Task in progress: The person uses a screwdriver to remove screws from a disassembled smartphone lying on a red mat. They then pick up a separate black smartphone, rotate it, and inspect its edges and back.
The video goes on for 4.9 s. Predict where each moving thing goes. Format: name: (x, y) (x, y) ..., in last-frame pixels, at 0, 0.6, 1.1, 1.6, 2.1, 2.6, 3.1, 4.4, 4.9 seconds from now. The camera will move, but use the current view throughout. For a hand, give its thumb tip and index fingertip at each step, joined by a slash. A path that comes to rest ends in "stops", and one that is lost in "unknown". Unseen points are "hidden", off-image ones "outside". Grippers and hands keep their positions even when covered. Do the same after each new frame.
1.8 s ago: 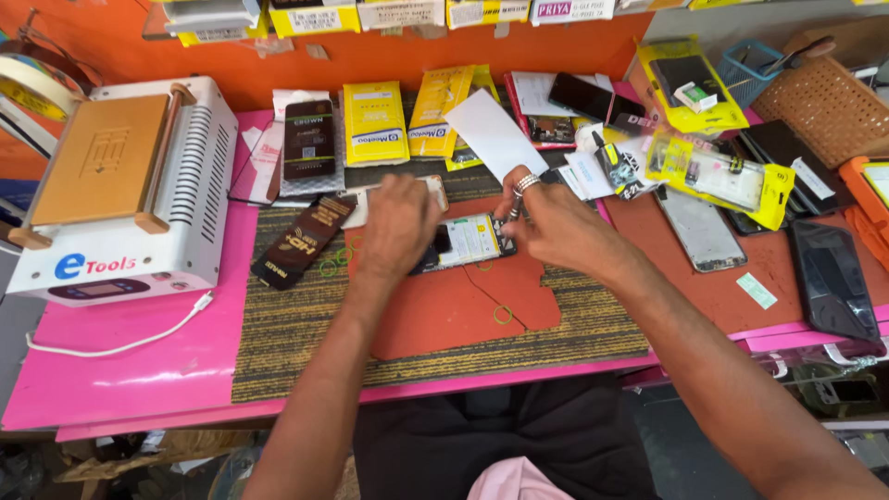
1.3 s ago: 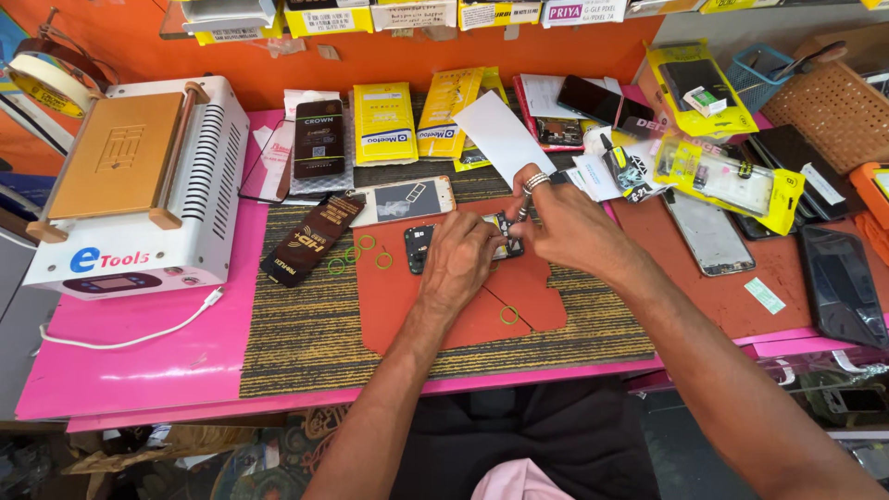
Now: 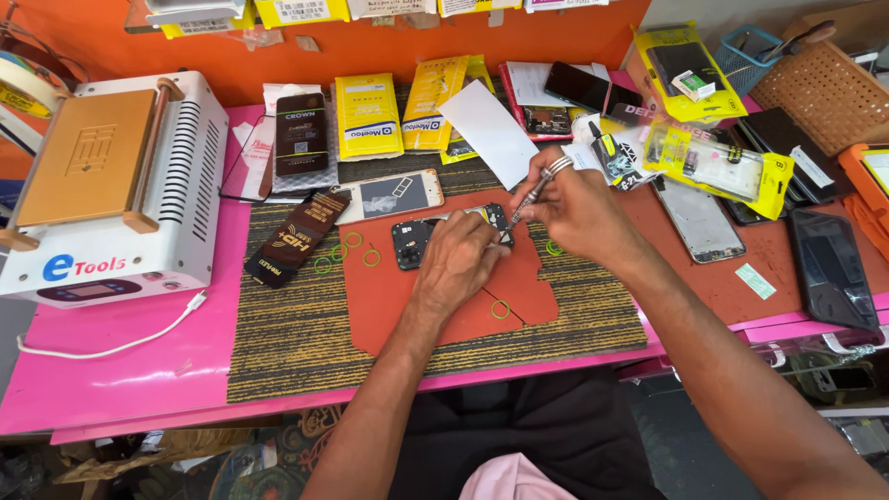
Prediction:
silver precision screwdriver: (529, 197) (532, 204) (527, 196) (520, 197) (519, 200) (524, 199) (517, 197) (489, 188) (432, 189)
black HD+ screen protector pack: (297, 236) (297, 236) (297, 236) (297, 236) (289, 235) (272, 240) (262, 245) stops
left hand: (503, 251)/(497, 237) (492, 259)/(504, 237) (484, 263)/(479, 255) (339, 219)/(336, 209) (333, 224)/(331, 214) (310, 242)/(303, 211) (344, 188)/(341, 190) (369, 189)/(372, 185) (401, 240)/(391, 233)
right hand: (525, 206)/(535, 179) (528, 213)/(527, 195) (520, 212)/(518, 183) (511, 213)/(516, 181) (511, 209)/(512, 180) (518, 214)/(520, 187) (512, 215)/(510, 187) (478, 200)/(486, 169) (421, 196)/(437, 167)

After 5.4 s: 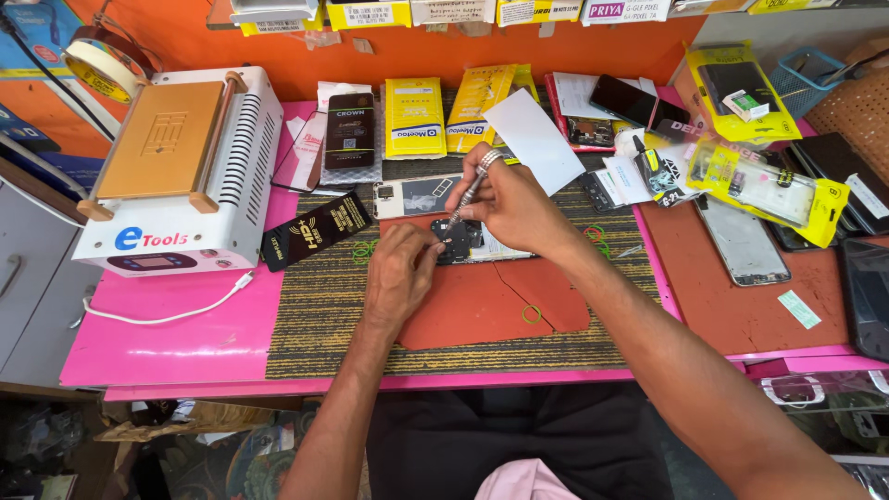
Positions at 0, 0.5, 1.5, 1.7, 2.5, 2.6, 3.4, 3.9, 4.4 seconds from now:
silver precision screwdriver: (467, 196) (442, 216) (441, 216) (440, 216) (437, 203) (439, 204) (459, 181) (444, 193) (443, 194)
left hand: (440, 248)/(435, 241) (415, 272)/(431, 255) (403, 259)/(412, 243) (399, 236)/(401, 224) (409, 189)/(402, 183) (408, 189)/(400, 185) (428, 229)/(418, 222) (409, 240)/(421, 232) (415, 244)/(422, 233)
right hand: (462, 210)/(470, 180) (438, 228)/(435, 206) (425, 233)/(438, 197) (431, 232)/(432, 203) (434, 221)/(431, 197) (435, 224)/(435, 197) (454, 187)/(469, 162) (444, 201)/(444, 181) (436, 209)/(439, 184)

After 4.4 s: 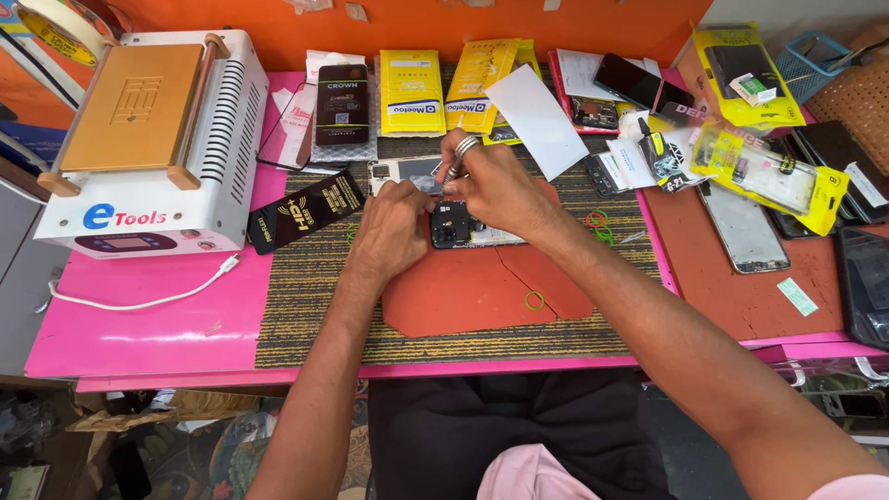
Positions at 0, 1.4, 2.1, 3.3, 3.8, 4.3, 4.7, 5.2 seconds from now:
silver precision screwdriver: (453, 169) (453, 156) (452, 161) (491, 154) (481, 164) (462, 174) (457, 177) (462, 171)
left hand: (420, 221)/(427, 211) (406, 159)/(403, 152) (393, 171)/(396, 163) (444, 201)/(440, 196) (444, 211)/(436, 208) (425, 233)/(435, 220) (415, 219)/(428, 209) (403, 212)/(420, 198)
right hand: (445, 185)/(448, 159) (439, 172)/(454, 140) (441, 178)/(446, 150) (485, 151)/(508, 125) (471, 171)/(487, 146) (457, 186)/(457, 162) (434, 206)/(453, 167) (447, 198)/(465, 156)

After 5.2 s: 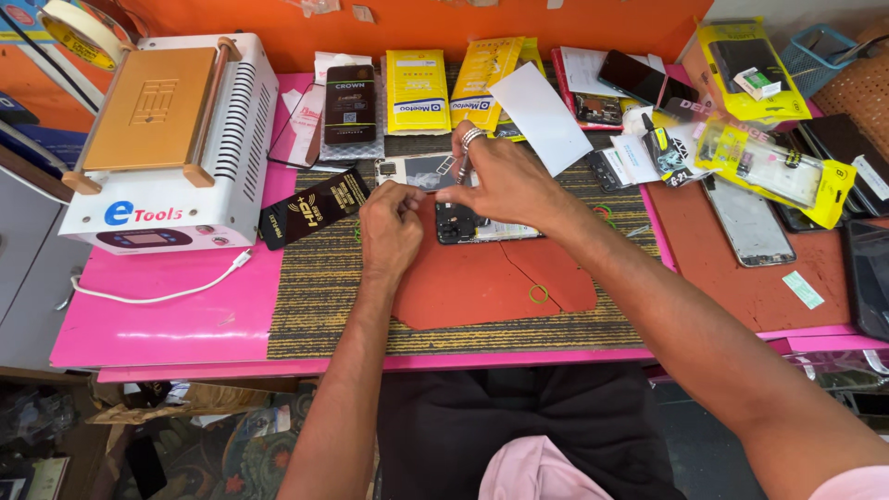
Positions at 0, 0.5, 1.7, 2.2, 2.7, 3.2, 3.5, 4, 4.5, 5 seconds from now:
silver precision screwdriver: (461, 169) (463, 172) hidden hidden hidden hidden hidden hidden hidden (593, 229)
left hand: (403, 211)/(419, 196) (403, 210)/(417, 194) (419, 206)/(422, 205) (423, 210)/(424, 207) (422, 214)/(424, 208) (234, 302)/(256, 271) (46, 446)/(25, 398) (17, 471)/outside (31, 467)/(137, 408) outside/(182, 426)
right hand: (446, 196)/(464, 154) (443, 199)/(459, 159) (579, 180)/(575, 157) (557, 172)/(555, 170) (547, 175)/(547, 176) (553, 175)/(551, 177) (551, 175)/(549, 177) (551, 174)/(548, 177) (549, 174)/(547, 176) (293, 429)/(249, 305)

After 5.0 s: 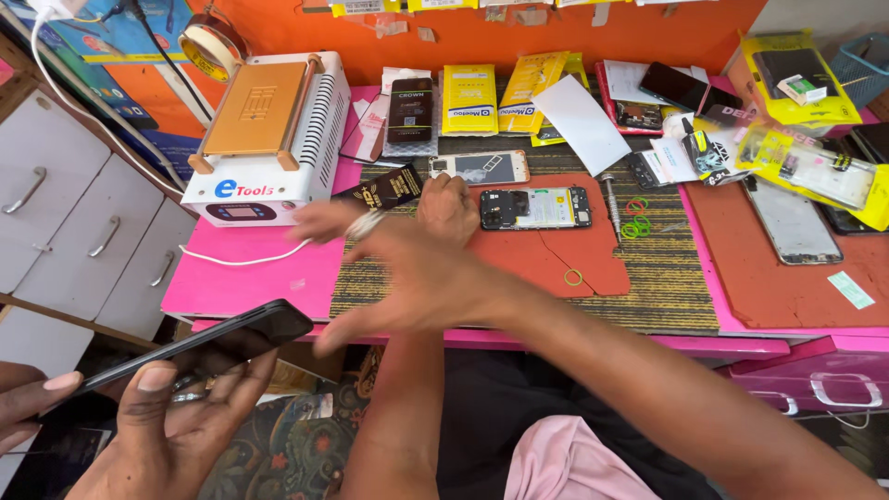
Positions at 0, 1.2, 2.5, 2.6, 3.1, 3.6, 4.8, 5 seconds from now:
black smartphone with loose back: (187, 354) (478, 210) (496, 232) (496, 233) (501, 239) (496, 240) (477, 203) (479, 205)
left hand: (109, 338)/(257, 333) (474, 168)/(493, 194) (505, 189)/(511, 223) (506, 190)/(513, 221) (518, 197)/(520, 231) (515, 198)/(517, 233) (488, 194)/(454, 151) (483, 206)/(455, 154)
right hand: (343, 330)/(319, 228) (489, 239)/(493, 219) (504, 236)/(506, 233) (504, 237)/(506, 234) (510, 249)/(508, 254) (503, 254)/(502, 257) (504, 264)/(503, 211) (505, 264)/(501, 209)

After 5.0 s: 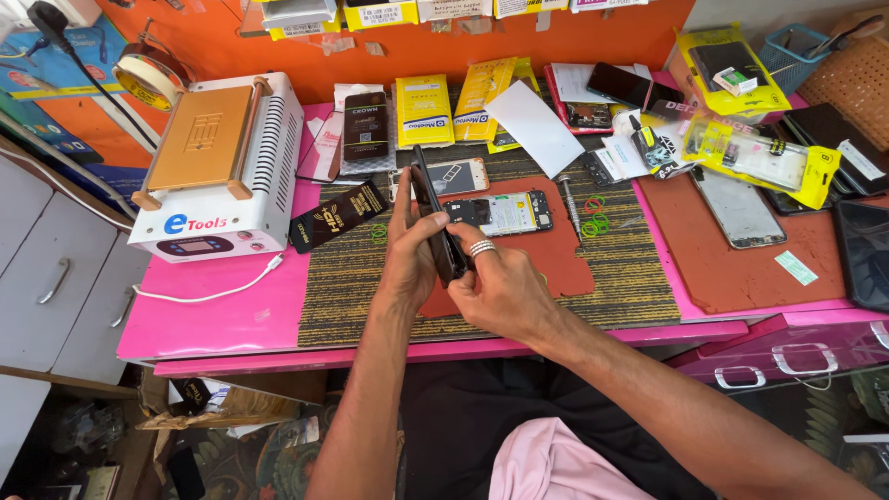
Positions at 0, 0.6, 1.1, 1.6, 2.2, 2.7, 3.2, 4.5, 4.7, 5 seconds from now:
black smartphone with loose back: (436, 218) (423, 223) (429, 223) (418, 220) (426, 222) (454, 237) (460, 246) (442, 222) (428, 219) (429, 223)
left hand: (440, 218)/(408, 169) (422, 231)/(412, 177) (426, 228)/(401, 181) (418, 230)/(408, 175) (427, 235)/(411, 165) (441, 209)/(471, 217) (452, 214)/(466, 232) (440, 210)/(433, 169) (426, 210)/(413, 168) (427, 224)/(408, 173)
right hand: (466, 274)/(456, 221) (459, 275)/(444, 214) (470, 265)/(454, 209) (454, 282)/(443, 225) (456, 271)/(444, 240) (462, 266)/(469, 259) (460, 265)/(460, 261) (456, 288)/(463, 226) (449, 290)/(442, 228) (461, 276)/(442, 224)

